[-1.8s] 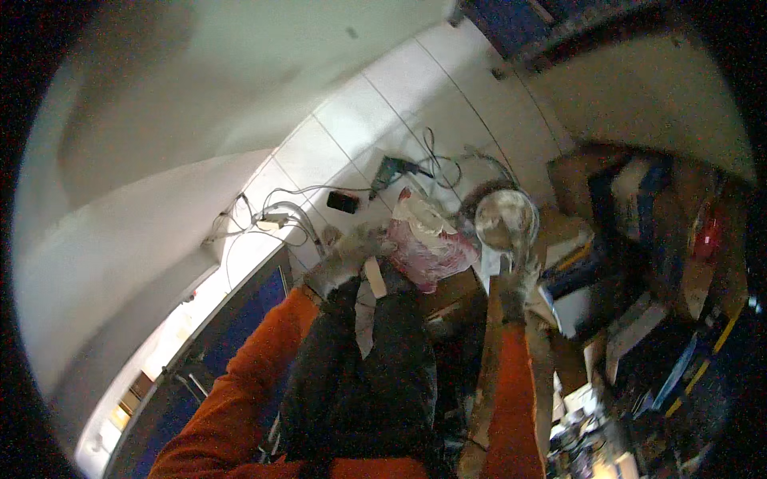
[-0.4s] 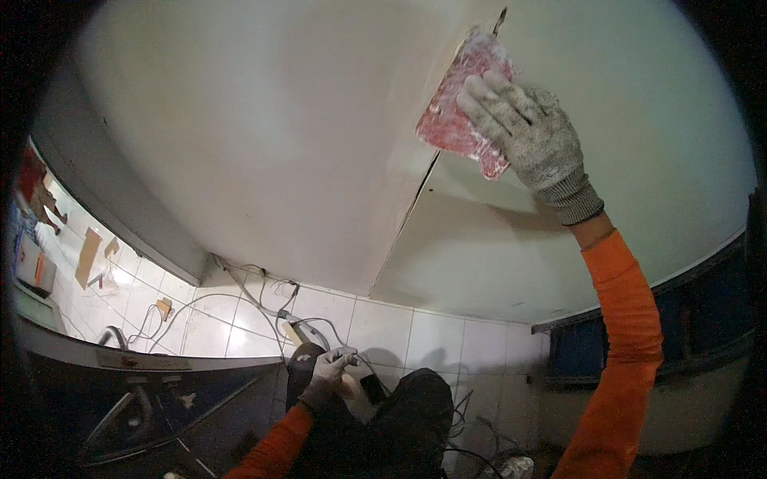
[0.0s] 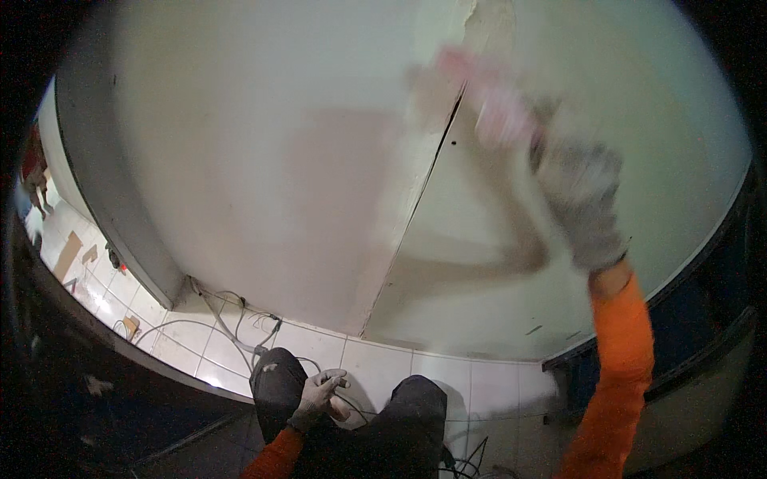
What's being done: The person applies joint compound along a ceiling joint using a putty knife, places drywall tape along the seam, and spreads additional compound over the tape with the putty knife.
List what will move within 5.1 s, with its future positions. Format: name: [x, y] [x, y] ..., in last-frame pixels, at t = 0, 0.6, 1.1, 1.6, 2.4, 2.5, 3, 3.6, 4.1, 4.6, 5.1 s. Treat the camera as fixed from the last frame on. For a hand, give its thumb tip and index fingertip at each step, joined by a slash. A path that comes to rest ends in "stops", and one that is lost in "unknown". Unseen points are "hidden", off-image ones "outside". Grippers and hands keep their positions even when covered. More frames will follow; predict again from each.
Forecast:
wide red plastic scraper: [485, 96] [454, 103] [456, 126] [453, 195] [409, 232] [437, 207] [412, 295] [392, 249] [426, 232] [497, 176] [356, 288]
roll of white drywall tape: [339, 410] [341, 419] [340, 421] [343, 424] [339, 419] [348, 421] [342, 420] [348, 424] [348, 423] [350, 425] [354, 426]
left hand: [339, 376]/[344, 372] [334, 392]/[340, 389] [330, 395]/[338, 392] [334, 398]/[344, 395] [329, 390]/[337, 387] [340, 392]/[348, 389] [336, 393]/[343, 390] [339, 395]/[348, 392] [339, 394]/[348, 392] [342, 397]/[350, 394] [346, 397]/[354, 395]
right hand: [539, 133]/[537, 91] [480, 129]/[475, 96] [488, 157]/[448, 130] [517, 219]/[495, 191] [437, 269]/[417, 225] [471, 236]/[438, 205] [442, 311]/[428, 288] [402, 279]/[399, 248] [444, 257]/[420, 234] [491, 251]/[507, 223] [376, 318]/[361, 283]

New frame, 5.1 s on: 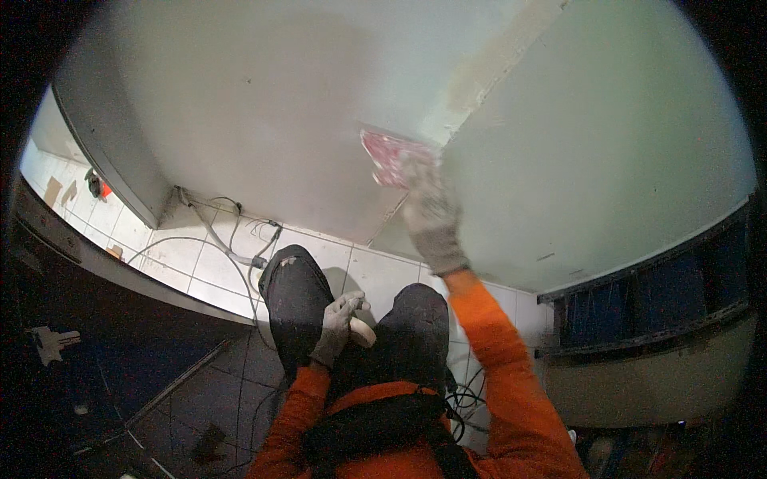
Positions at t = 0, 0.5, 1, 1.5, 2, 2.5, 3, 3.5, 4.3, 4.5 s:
wide red plastic scraper: [399, 159] [473, 164] [523, 60] [428, 219] [449, 257] [478, 270] [443, 209] [404, 234] [405, 245] [400, 242]
roll of white drywall tape: [362, 333] [364, 331] [362, 331] [361, 336] [434, 314] [436, 290] [407, 235] [386, 261] stops
round compound pot with handle: hidden hidden hidden hidden [602, 377] [602, 377] [580, 363] [459, 266] [446, 270] [442, 267]
small metal putty knife: hidden hidden hidden hidden hidden [587, 411] [570, 395] [460, 291] [448, 287] [443, 287]
left hand: [355, 298]/[362, 296] [357, 301]/[364, 299] [356, 299]/[363, 295] [358, 301]/[362, 297] [443, 285]/[445, 285] [458, 264]/[459, 267] [424, 206]/[424, 209] [395, 236]/[393, 236] [395, 244]/[395, 245] [389, 242]/[389, 244]
right hand: [416, 197]/[408, 152] [491, 193]/[480, 168] [521, 104]/[532, 74] [451, 227]/[437, 219] [451, 294]/[450, 286] [597, 428]/[608, 424] [577, 410]/[582, 403] [465, 291]/[474, 283] [457, 296]/[457, 294] [450, 293]/[450, 291]

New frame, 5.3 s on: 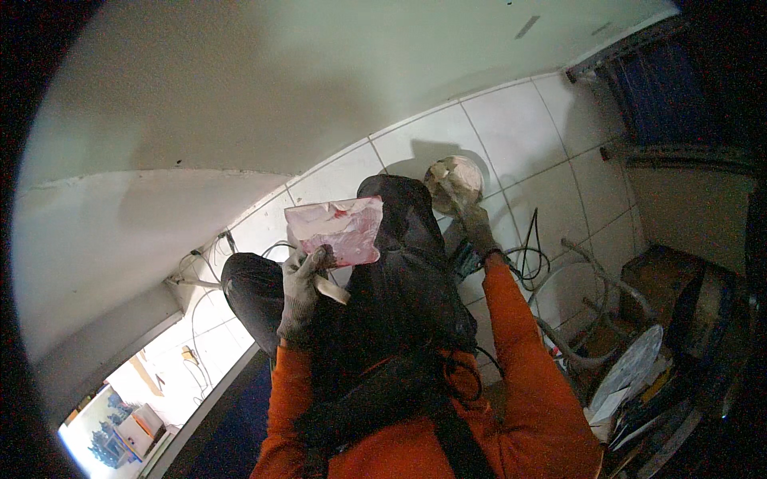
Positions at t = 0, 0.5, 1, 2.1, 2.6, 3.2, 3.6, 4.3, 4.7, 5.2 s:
wide red plastic scraper: [337, 231] [387, 210] [441, 278] [334, 245] [328, 220] [183, 225] [183, 172] [207, 188] [201, 165] [286, 200]
roll of white drywall tape: [332, 290] [353, 262] [363, 286] [353, 308] [341, 329] [331, 345] [300, 364] [305, 389] [301, 406] [298, 424]
small metal putty knife: [457, 195] [481, 194] [480, 241] [479, 213] stops
left hand: [319, 251]/[324, 251] [352, 222]/[361, 215] [399, 262]/[415, 240] [327, 271]/[336, 265] [311, 292]/[321, 281] [300, 320]/[304, 305] [266, 339]/[271, 320] [287, 356]/[307, 337] [293, 405]/[294, 393] [277, 423]/[277, 415]
right hand: [456, 211]/[458, 206] [499, 227]/[491, 219] [500, 248]/[501, 231] [434, 220]/[434, 206] [332, 216]/[324, 216] [231, 253]/[185, 249] [216, 156]/[165, 181] [259, 202]/[198, 200] [233, 173]/[181, 171] [311, 208]/[273, 202]

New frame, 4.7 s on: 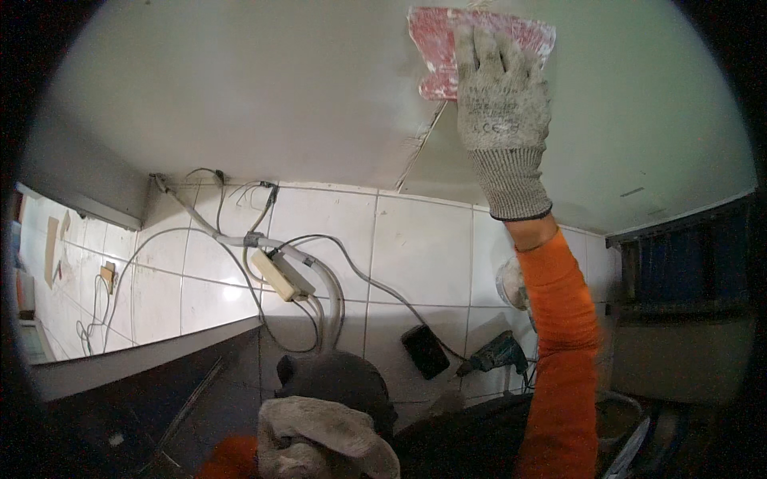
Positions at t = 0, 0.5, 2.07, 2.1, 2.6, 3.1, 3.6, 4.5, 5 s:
wide red plastic scraper: [473, 50] [427, 166] [400, 183] [395, 186] [392, 209] [396, 181] [431, 221] [391, 205] [405, 168]
roll of white drywall tape: [394, 444] outside [356, 459] [356, 462] [359, 459] [358, 450] [339, 457] [347, 460] [354, 455]
left hand: [324, 441]/[357, 417] [267, 466]/[294, 454] [237, 476]/outside outside outside outside [212, 477]/outside outside [241, 475]/outside
right hand: [465, 89]/[466, 29] [438, 194]/[417, 157] [405, 197]/[408, 169] [403, 203]/[405, 176] [412, 216]/[405, 204] [414, 183]/[402, 173] [444, 221]/[439, 215] [409, 208]/[399, 197] [428, 169]/[417, 160]

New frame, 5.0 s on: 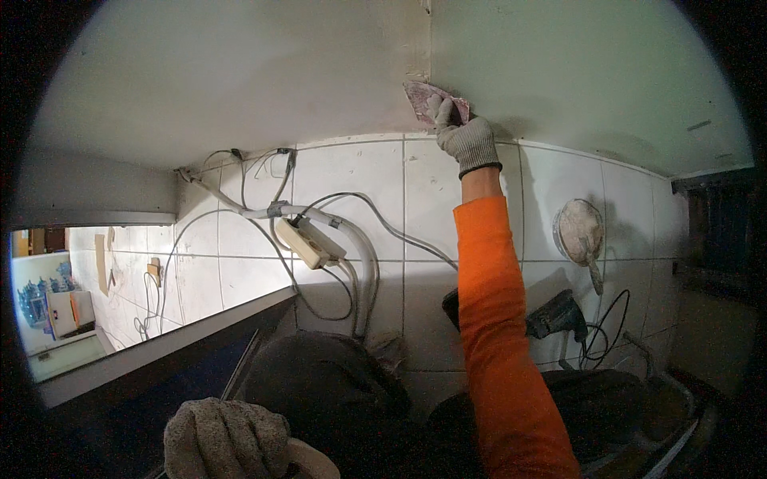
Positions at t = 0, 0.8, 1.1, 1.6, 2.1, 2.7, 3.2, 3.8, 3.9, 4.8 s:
wide red plastic scraper: [435, 104] [438, 144] [427, 109] [488, 93] [453, 87] [447, 135] [612, 78] [592, 212] [603, 222] [480, 178]
roll of white drywall tape: [309, 461] [286, 460] [285, 476] outside outside outside [277, 468] [384, 257] [397, 241] [447, 255]
left hand: [178, 457]/[209, 476] [165, 452]/[198, 469] [164, 468]/outside [187, 477]/outside [180, 475]/outside outside [180, 421]/[180, 398] [363, 245]/[365, 172] [376, 204]/[394, 177] [467, 209]/[462, 221]
right hand: [462, 102]/[447, 93] [436, 136]/[442, 133] [429, 97]/[433, 85] [529, 109]/[515, 84] [487, 86]/[476, 75] [421, 129]/[423, 124] [629, 110]/[617, 71] [605, 220]/[600, 217] [610, 226]/[612, 221] [560, 219]/[569, 214]

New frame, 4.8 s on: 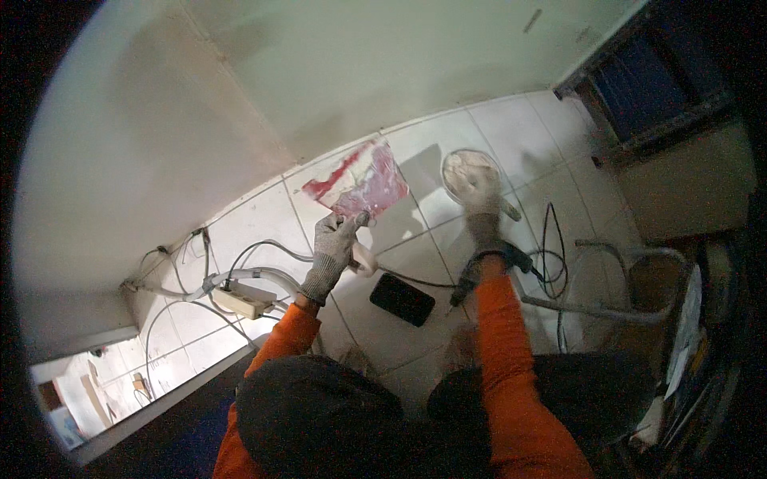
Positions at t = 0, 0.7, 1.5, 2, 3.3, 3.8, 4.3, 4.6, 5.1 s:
wide red plastic scraper: [361, 183] [386, 221] [410, 253] [433, 234] [437, 217] [412, 224] [403, 223] [414, 256] [421, 252]
roll of white drywall tape: [362, 259] [354, 262] [368, 258] [394, 239] [396, 231] [373, 250] [344, 248] [347, 267] [345, 274]
small metal putty knife: [491, 196] [495, 188] [495, 203] [485, 202] [471, 209] [475, 207] [448, 201] [455, 216] [458, 205]
left hand: [360, 214]/[362, 225] [372, 219]/[366, 240] [405, 241]/[410, 238] [426, 224]/[429, 221] [423, 207]/[429, 207] [398, 220]/[403, 217] [375, 216]/[386, 213] [385, 242]/[403, 238] [387, 237]/[409, 229]
right hand: [455, 184]/[464, 177] [492, 183]/[501, 172] [501, 204]/[506, 195] [503, 207]/[503, 198] [471, 221]/[471, 209] [477, 218]/[481, 205] [470, 213]/[488, 190] [456, 223]/[460, 201] [473, 227]/[466, 204]

